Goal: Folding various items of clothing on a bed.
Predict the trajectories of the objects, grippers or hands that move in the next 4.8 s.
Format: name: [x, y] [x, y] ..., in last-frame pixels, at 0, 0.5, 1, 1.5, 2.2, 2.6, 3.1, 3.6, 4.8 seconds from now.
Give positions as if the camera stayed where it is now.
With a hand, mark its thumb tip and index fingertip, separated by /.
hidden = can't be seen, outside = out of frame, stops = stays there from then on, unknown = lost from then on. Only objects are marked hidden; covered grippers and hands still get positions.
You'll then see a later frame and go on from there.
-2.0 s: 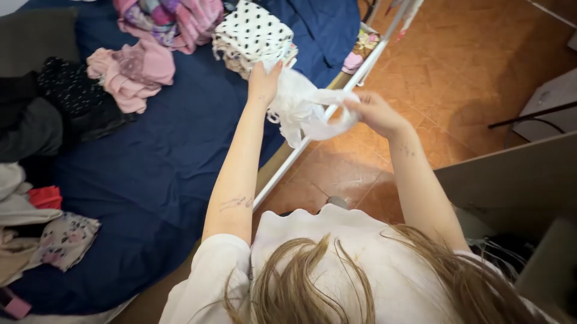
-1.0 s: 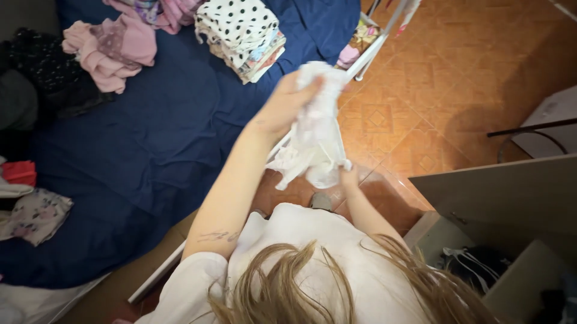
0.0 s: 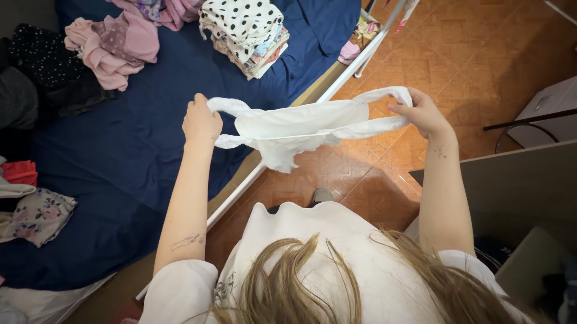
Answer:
white lace top: [299, 131] [308, 135] [320, 141] [315, 144] [244, 169] [169, 197] [85, 185] [55, 139] [62, 139]
left hand: [215, 114]/[206, 103] [228, 111]/[229, 110] [247, 104]/[244, 103] [235, 121]/[237, 113] [158, 203]/[161, 187] [63, 228]/[66, 218] outside outside [50, 169]/[15, 162]
right hand: [389, 107]/[389, 95] [404, 105]/[391, 85] [405, 117]/[396, 95] [393, 120]/[388, 118] [297, 97]/[294, 93] [209, 109]/[205, 105] [127, 91]/[124, 88] [42, 44]/[45, 38] [85, 115]/[64, 87]

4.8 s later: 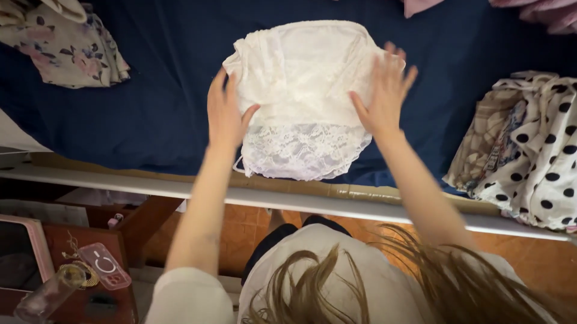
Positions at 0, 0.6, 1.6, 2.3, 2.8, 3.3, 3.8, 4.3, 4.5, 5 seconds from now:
white lace top: [307, 97] [317, 108] [314, 95] [300, 85] [305, 81] [295, 89] [306, 85] [306, 95] [306, 96] [302, 89]
left hand: [258, 109]/[243, 76] [273, 161]/[262, 168] [263, 179]/[265, 183] [278, 124]/[293, 111] [258, 156]/[240, 149] [245, 118]/[232, 108] [265, 147]/[237, 131] [236, 137]/[230, 135] [253, 138]/[239, 128] [341, 154]/[358, 131]
right hand: [348, 92]/[379, 54] [340, 163]/[340, 170] [303, 130]/[298, 128] [296, 145]/[291, 143] [320, 146]/[315, 144] [334, 137]/[332, 138] [349, 129]/[370, 118] [360, 137]/[363, 141] [375, 124]/[383, 125] [359, 96]/[392, 78]

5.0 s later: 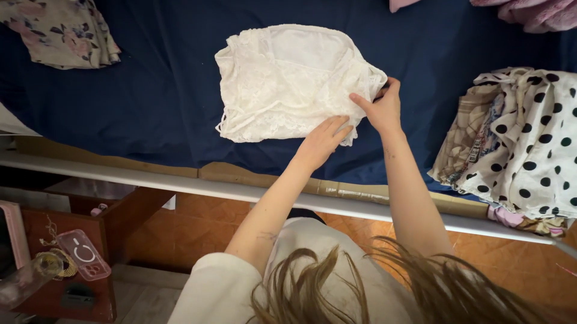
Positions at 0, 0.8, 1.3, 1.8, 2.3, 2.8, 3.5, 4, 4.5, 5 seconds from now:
white lace top: [298, 86] [276, 80] [244, 77] [267, 110] [357, 220] [500, 258] outside [562, 160] outside outside
left hand: [332, 150]/[349, 127] [300, 129]/[298, 119] [234, 100]/[210, 98] [264, 121]/[272, 116] [346, 222]/[349, 202] [507, 249]/[491, 220] [564, 174]/[545, 144] [532, 190]/[507, 166] [497, 157]/[473, 154] [436, 135]/[426, 138]
right hand: [351, 95]/[382, 80] [311, 59]/[322, 46] [276, 96]/[284, 88] [278, 116]/[276, 112] [373, 234]/[367, 209] [508, 280]/[518, 249] outside [564, 196]/outside [562, 163]/outside [515, 124]/[571, 93]

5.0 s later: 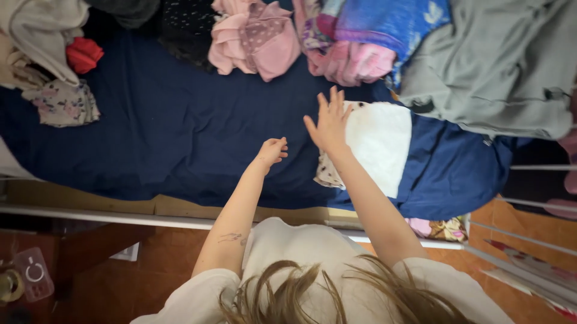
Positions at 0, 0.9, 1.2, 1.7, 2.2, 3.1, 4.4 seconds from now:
pink polka-dot ruffled blouse: [269, 43] [291, 34] [267, 66] [265, 110] [335, 186] [418, 298] [425, 250]
left hand: [284, 138]/[285, 143] [187, 146]/[194, 150] [213, 119]/[220, 129] [251, 104]/[257, 99] [334, 141]/[340, 139] [475, 312]/[481, 313] [434, 223]/[452, 220]
right hand: [305, 116]/[323, 92] [276, 67]/[284, 54] [246, 99]/[253, 93] [256, 144]/[258, 144] [380, 203]/[381, 194] [441, 318]/[480, 316] [462, 280]/[468, 278]

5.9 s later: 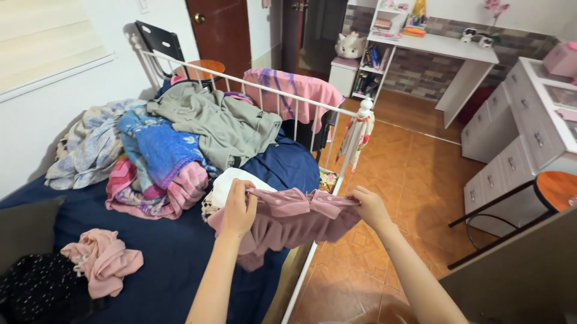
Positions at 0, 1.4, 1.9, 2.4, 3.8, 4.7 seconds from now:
pink polka-dot ruffled blouse: [293, 221] [331, 213] [334, 212] [336, 221] outside outside
left hand: [252, 192]/[253, 187] [270, 182]/[275, 175] [268, 192]/[270, 191] [261, 191]/[262, 190] outside outside
right hand: [349, 203]/[348, 196] [408, 177]/[408, 173] [409, 179]/[408, 173] [411, 191]/[416, 191] [269, 316]/[273, 314] [164, 244]/[166, 244]

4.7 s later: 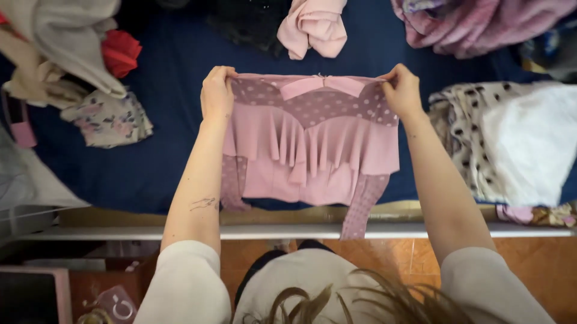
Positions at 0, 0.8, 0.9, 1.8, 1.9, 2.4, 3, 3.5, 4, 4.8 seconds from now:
pink polka-dot ruffled blouse: [308, 140] [317, 123] [320, 123] [297, 134] [294, 132] [294, 138] [302, 135] [298, 138] [286, 131] [280, 114]
left hand: [228, 75]/[234, 75] [346, 76]/[349, 70] [384, 99]/[389, 97] [336, 120]/[339, 120] [330, 120]/[332, 119] [356, 199]/[361, 194] [355, 196]/[359, 197] [336, 186]/[347, 191] [210, 149]/[193, 140] [218, 144]/[212, 139]
right hand: [385, 77]/[387, 80] [407, 160]/[413, 156] [403, 179]/[408, 177] [335, 217]/[339, 216] [327, 215]/[334, 211] [345, 221]/[356, 204] [381, 267]/[386, 280] [369, 143]/[354, 137] [231, 109]/[234, 111] [236, 91]/[232, 87]

